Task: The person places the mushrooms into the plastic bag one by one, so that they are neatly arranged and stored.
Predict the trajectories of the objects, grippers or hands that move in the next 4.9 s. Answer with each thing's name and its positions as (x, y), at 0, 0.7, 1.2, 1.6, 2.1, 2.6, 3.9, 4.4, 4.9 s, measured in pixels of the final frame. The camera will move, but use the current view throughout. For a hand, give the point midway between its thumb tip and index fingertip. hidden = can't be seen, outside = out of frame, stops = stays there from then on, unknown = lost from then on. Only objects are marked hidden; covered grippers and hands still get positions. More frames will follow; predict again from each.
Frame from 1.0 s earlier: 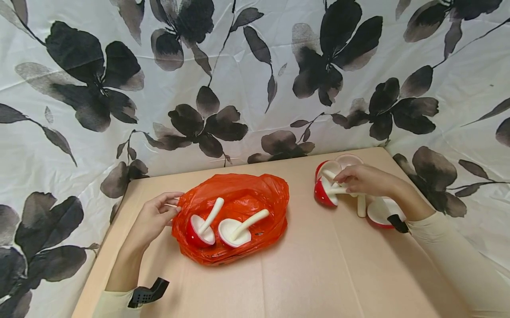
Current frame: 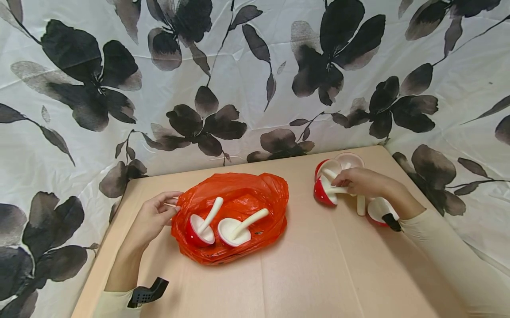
red-capped toy mushroom with white stem: (327, 191) (327, 189) (327, 189) (327, 189) (327, 188) (326, 187) (322, 182) (320, 178) (316, 175)
right hand: (340, 188) (337, 190) (336, 190) (337, 190) (337, 189) (337, 187) (332, 185) (331, 182) (326, 178)

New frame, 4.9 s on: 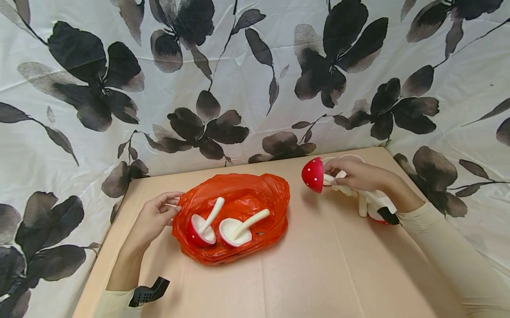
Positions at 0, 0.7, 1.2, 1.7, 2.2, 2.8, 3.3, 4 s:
red-capped toy mushroom with white stem: (317, 177) (304, 170) (291, 167) (280, 168) (268, 170) (257, 174) (247, 180) (236, 189)
right hand: (327, 181) (315, 174) (302, 173) (291, 174) (279, 176) (267, 178) (256, 184) (247, 191)

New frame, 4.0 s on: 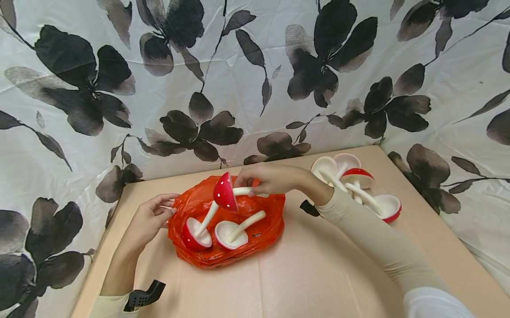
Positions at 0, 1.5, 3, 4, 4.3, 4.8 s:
red-capped toy mushroom with white stem: (231, 192) (239, 204) (241, 208) stops
right hand: (242, 194) (245, 206) (260, 174) (286, 173) (295, 173) (311, 171)

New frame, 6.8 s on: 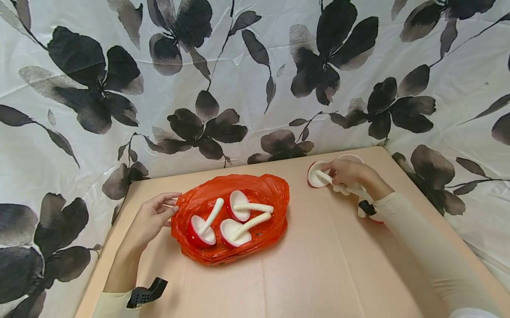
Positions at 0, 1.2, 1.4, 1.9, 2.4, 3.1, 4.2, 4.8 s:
red-capped toy mushroom with white stem: (322, 175) (315, 167) (311, 166) (306, 163) (304, 157) (299, 162) (292, 158) (295, 148)
right hand: (326, 179) (319, 169) (318, 168) (314, 164) (314, 159) (310, 163) (305, 159) (301, 156)

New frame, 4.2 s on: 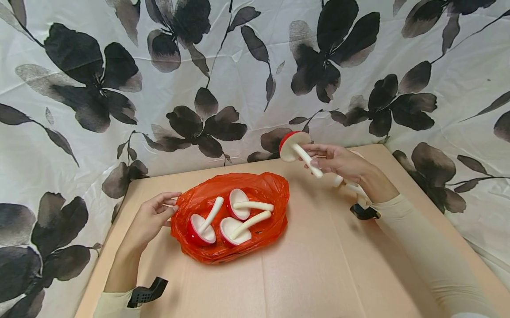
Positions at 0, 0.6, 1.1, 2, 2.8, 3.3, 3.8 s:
red-capped toy mushroom with white stem: (298, 150) (294, 147) (285, 150) (266, 158) (244, 164) (229, 172) (219, 183)
right hand: (306, 156) (301, 153) (295, 155) (276, 167) (255, 174) (239, 182) (227, 193)

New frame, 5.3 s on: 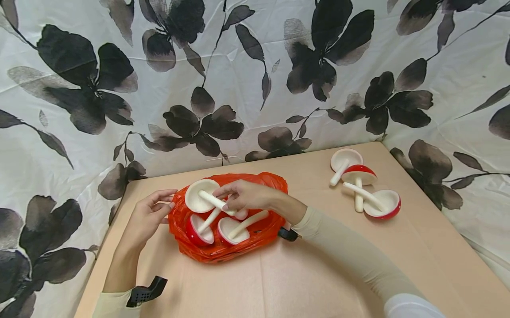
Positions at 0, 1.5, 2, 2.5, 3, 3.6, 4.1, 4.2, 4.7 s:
right hand: (216, 203) (212, 211) (214, 207) (223, 203) (237, 196) (254, 191) (273, 181) (277, 178) (300, 173)

